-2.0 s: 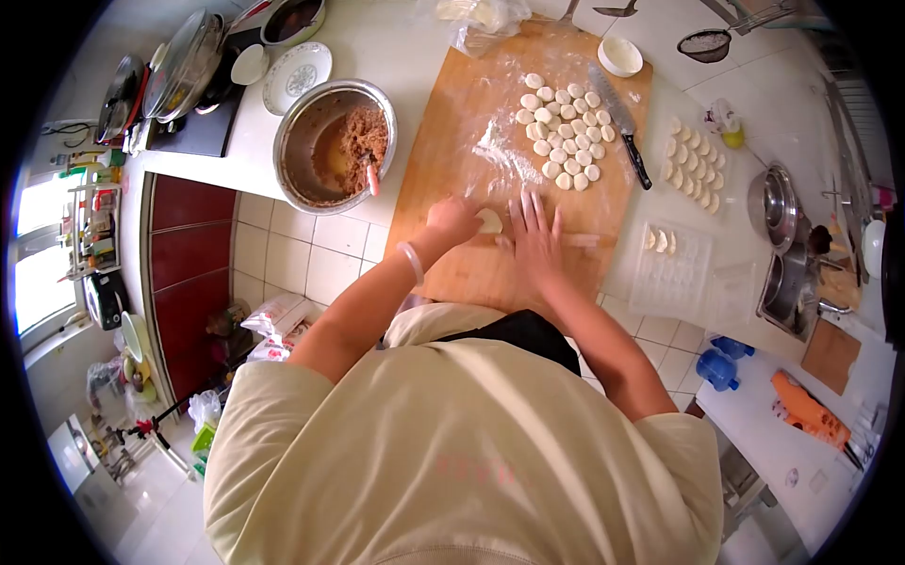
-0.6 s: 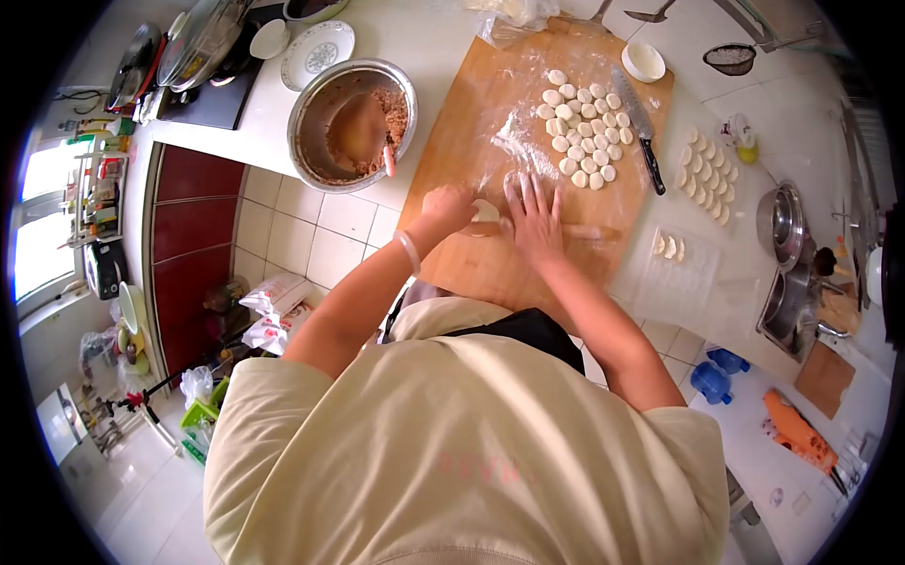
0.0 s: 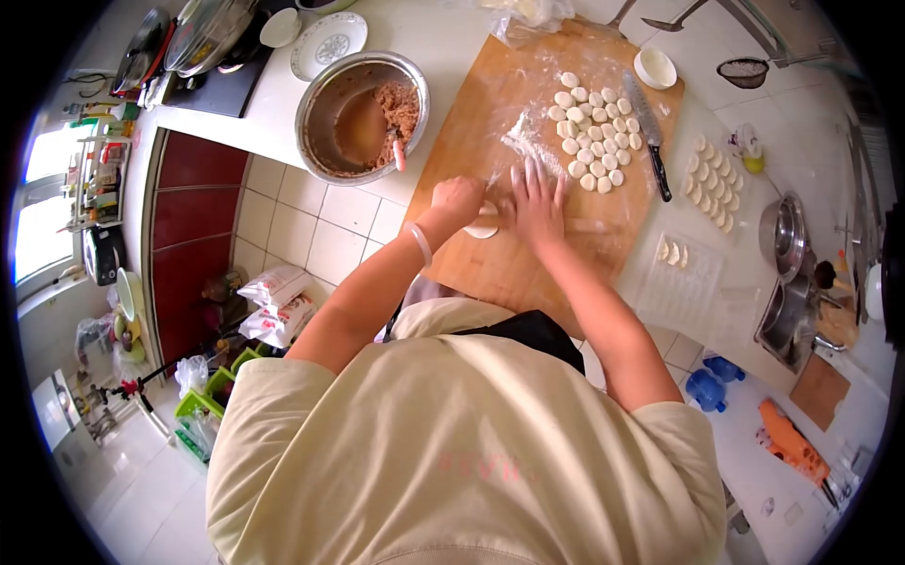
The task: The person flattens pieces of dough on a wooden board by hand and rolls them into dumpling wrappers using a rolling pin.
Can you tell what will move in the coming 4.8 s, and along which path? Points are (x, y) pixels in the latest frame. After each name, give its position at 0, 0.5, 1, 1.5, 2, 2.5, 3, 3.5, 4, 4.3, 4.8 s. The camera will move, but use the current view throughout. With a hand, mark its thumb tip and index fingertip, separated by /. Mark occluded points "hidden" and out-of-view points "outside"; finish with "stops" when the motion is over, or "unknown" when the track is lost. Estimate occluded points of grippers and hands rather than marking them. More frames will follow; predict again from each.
wooden rolling pin: (540, 223) (544, 256) (558, 258) (562, 258) (563, 255) (581, 248) (577, 247) (572, 247) (574, 238) (564, 250) (568, 238)
round piece of dough: (481, 222) (471, 176) (468, 152) stops
round piece of dough: hidden hidden hidden (580, 168) (519, 195) (534, 198) (527, 207) (527, 209) (526, 205) (518, 202) (521, 200)
left hand: (480, 200)/(472, 200) (464, 165)/(460, 157) (566, 147)/(547, 108) (570, 194)/(589, 180) (528, 212)/(545, 195) (539, 189)/(547, 173) (523, 201)/(524, 198) (521, 200)/(519, 194) (518, 199)/(514, 194) (512, 189)/(511, 187) (509, 195)/(507, 191)
right hand: (504, 217)/(515, 182) (533, 264)/(540, 236) (557, 266)/(562, 251) (556, 267)/(560, 249) (556, 264)/(561, 247) (555, 248)/(564, 228) (536, 237)/(553, 206) (530, 239)/(548, 213) (527, 217)/(550, 188) (520, 244)/(540, 213) (523, 219)/(546, 189)

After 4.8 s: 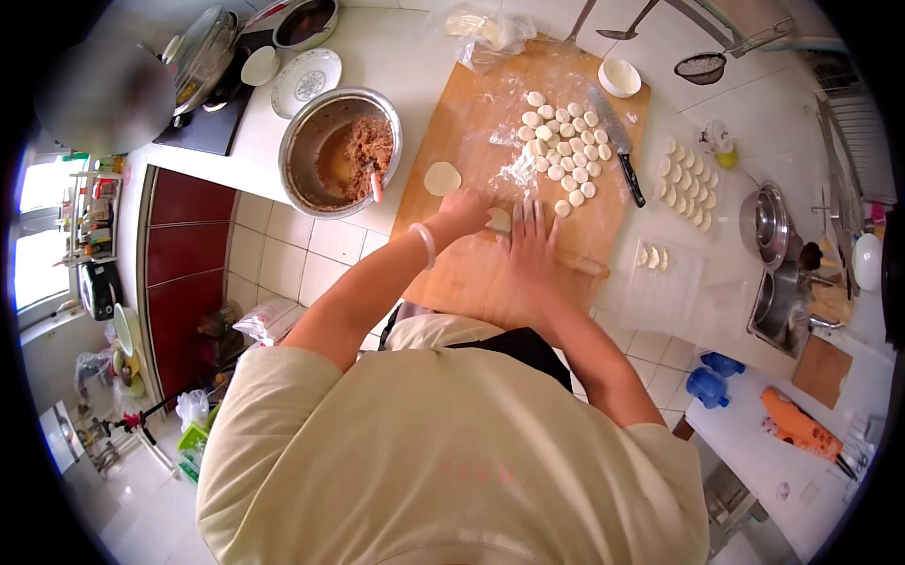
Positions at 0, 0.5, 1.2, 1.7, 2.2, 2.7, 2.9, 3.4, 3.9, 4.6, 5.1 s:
wooden rolling pin: (542, 253) (545, 242) (529, 268) (531, 271) (530, 277) (530, 277) (530, 277) (540, 278) (556, 251) (549, 264) (542, 267)
round piece of dough: (496, 220) (497, 225) (484, 227) (458, 212) (443, 198) stops
round piece of dough: hidden hidden hidden hidden hidden (543, 176) (535, 200) (528, 217) (521, 233) (506, 237) (501, 234)
left hand: (484, 216)/(482, 213) (488, 213)/(489, 208) (469, 215)/(469, 209) (448, 211)/(443, 204) (555, 141)/(549, 138) (540, 195)/(550, 183) (535, 216)/(548, 205) (539, 244)/(552, 209) (517, 228)/(516, 222) (506, 225)/(505, 222) (489, 225)/(493, 222)
right hand: (499, 239)/(519, 208) (507, 213)/(524, 184) (495, 275)/(510, 242) (509, 281)/(513, 255) (596, 149)/(575, 139) (548, 243)/(550, 237) (535, 262)/(536, 250) (521, 284)/(514, 268) (521, 232)/(530, 204) (516, 258)/(530, 226) (510, 267)/(523, 235)

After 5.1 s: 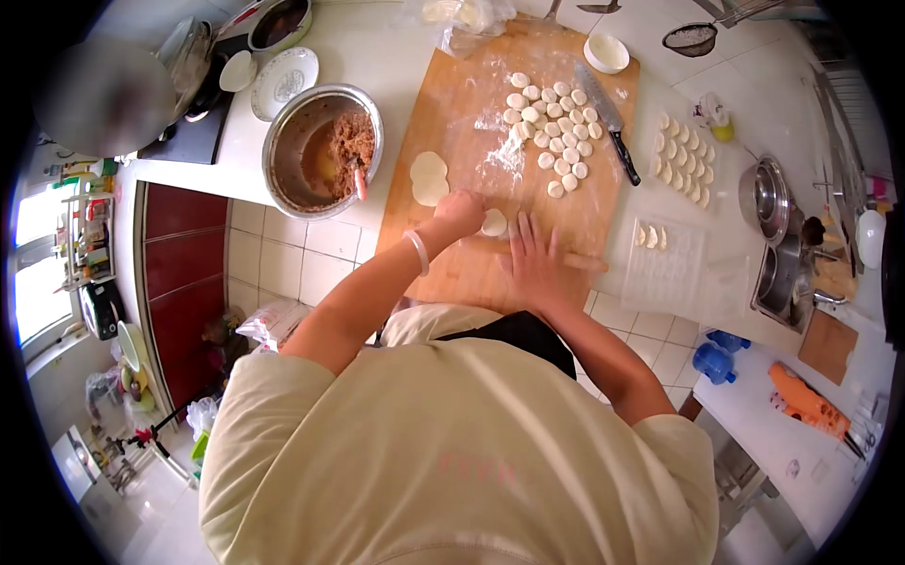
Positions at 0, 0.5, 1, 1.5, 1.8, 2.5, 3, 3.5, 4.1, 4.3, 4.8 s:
wooden rolling pin: (534, 254) (535, 239) (538, 234) (536, 244) (536, 249) (537, 260) (537, 262) (548, 234) (541, 253) (554, 257) (560, 254)
round piece of dough: (492, 222) (497, 220) (497, 221) (497, 219) (498, 221) (438, 206) stops
round piece of dough: hidden hidden hidden hidden hidden hidden (491, 217) (506, 226) (491, 219) (511, 179) (512, 221)
left hand: (479, 213)/(484, 209) (489, 212)/(488, 209) (487, 212)/(488, 206) (483, 207)/(481, 201) (483, 216)/(483, 209) (483, 190)/(487, 170) (496, 220)/(500, 212) (509, 219)/(506, 213) (492, 202)/(489, 200) (501, 171)/(502, 169) (506, 213)/(502, 206)
right hand: (503, 255)/(515, 221) (506, 213)/(522, 179) (507, 209)/(523, 177) (505, 229)/(521, 198) unknown

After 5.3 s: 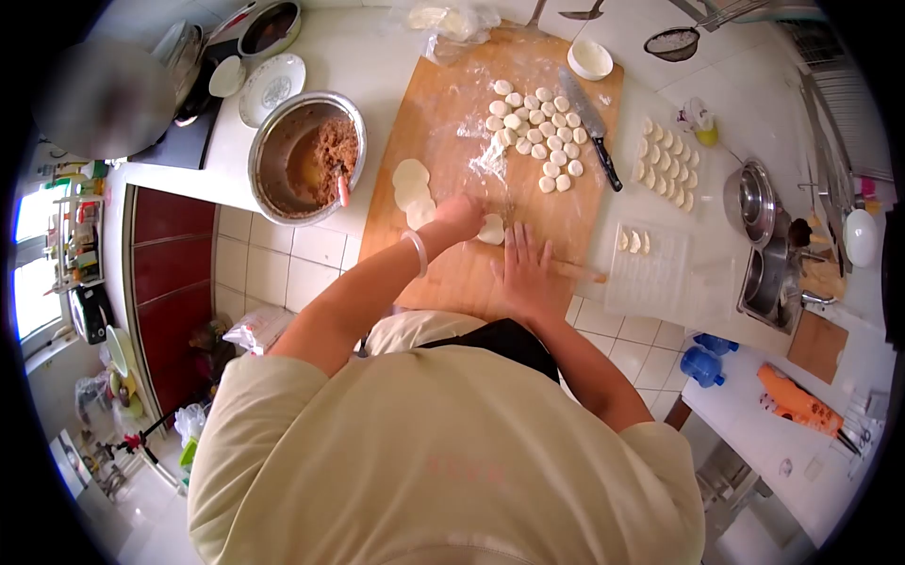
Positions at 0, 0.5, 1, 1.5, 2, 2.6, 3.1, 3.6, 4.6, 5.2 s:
wooden rolling pin: (537, 263) (537, 254) (539, 243) (536, 244) (531, 261) (526, 266) (528, 265) (543, 251) (543, 265) (544, 252)
round piece of dough: (489, 229) (492, 222) (490, 224) (486, 227) (482, 222) (457, 195) (434, 170) stops
round piece of dough: hidden hidden hidden hidden hidden hidden (499, 107) (506, 225) (507, 221) (505, 230)
left hand: (484, 217)/(482, 212) (483, 219)/(486, 216) (482, 214)/(482, 211) (478, 214)/(479, 209) (469, 213)/(468, 206) (473, 158)/(472, 146) (506, 125)/(503, 117) (503, 226)/(499, 219) (504, 208)/(501, 207) (495, 222)/(496, 217)
right hand: (495, 262)/(510, 231) (492, 239)/(510, 208) (496, 219)/(515, 187) (496, 221)/(516, 188) (491, 254)/(505, 220) (495, 274)/(504, 240) (495, 268)/(505, 238) (511, 233)/(522, 206) (514, 269)/(521, 245) (509, 236)/(523, 207)

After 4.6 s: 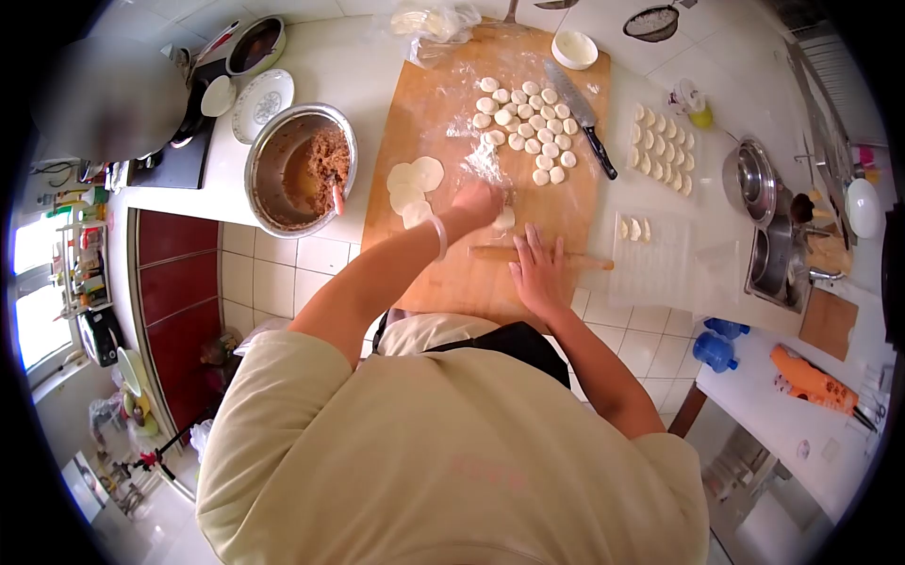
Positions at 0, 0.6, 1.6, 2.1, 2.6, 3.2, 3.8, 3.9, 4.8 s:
round piece of dough: (503, 218) (501, 226) (496, 220) (490, 222) (484, 225) (491, 221) (475, 227) (438, 191) (424, 184)
left hand: (499, 205)/(496, 204) (491, 219)/(492, 214) (487, 215)/(485, 209) (478, 216)/(478, 208) (475, 218)/(474, 212) (481, 216)/(479, 211) (468, 216)/(464, 212) (446, 187)/(441, 181) (503, 223)/(504, 217)
right hand: (513, 265)/(519, 240) (505, 232)/(518, 202) (498, 224)/(515, 192) (501, 251)/(515, 220) (495, 259)/(508, 226) (495, 215)/(511, 183) (494, 266)/(503, 234) (494, 268)/(502, 236) (510, 226)/(520, 199)

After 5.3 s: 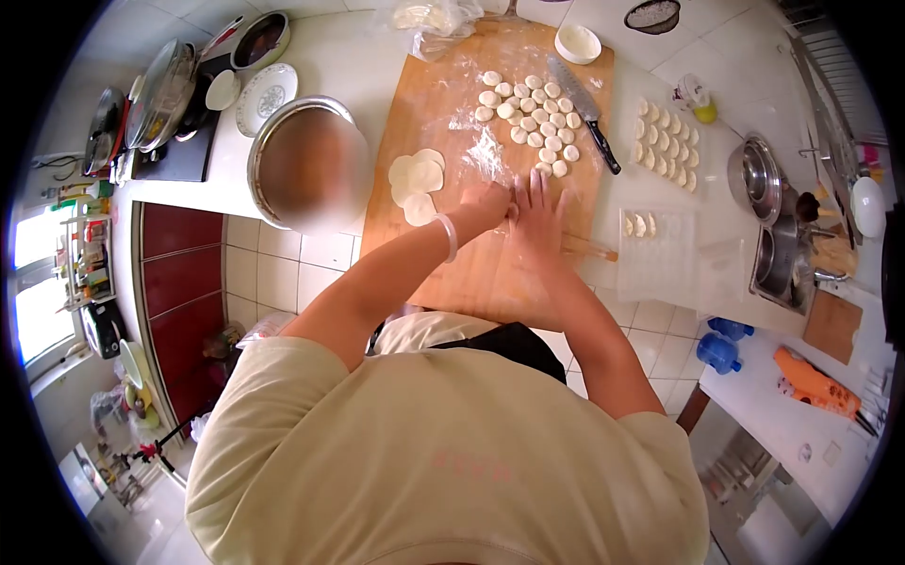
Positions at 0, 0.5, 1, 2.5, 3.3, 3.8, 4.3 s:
wooden rolling pin: (549, 240) (546, 259) (545, 250) (542, 232) (537, 236) (537, 231) (530, 255)
round piece of dough: (509, 212) (504, 185) (498, 216) (498, 205) (492, 205) (495, 201) (481, 209)
left hand: (503, 216)/(498, 210) (498, 174)/(495, 173) (494, 205)/(489, 200) (486, 202)/(483, 193) (486, 202)/(476, 196) (482, 198)/(481, 192) (476, 209)/(474, 197)
right hand: (508, 210)/(523, 180) (509, 262)/(514, 243) (508, 234)/(519, 203) (501, 200)/(521, 169) (498, 207)/(514, 174) (498, 197)/(517, 166) (490, 245)/(502, 211)

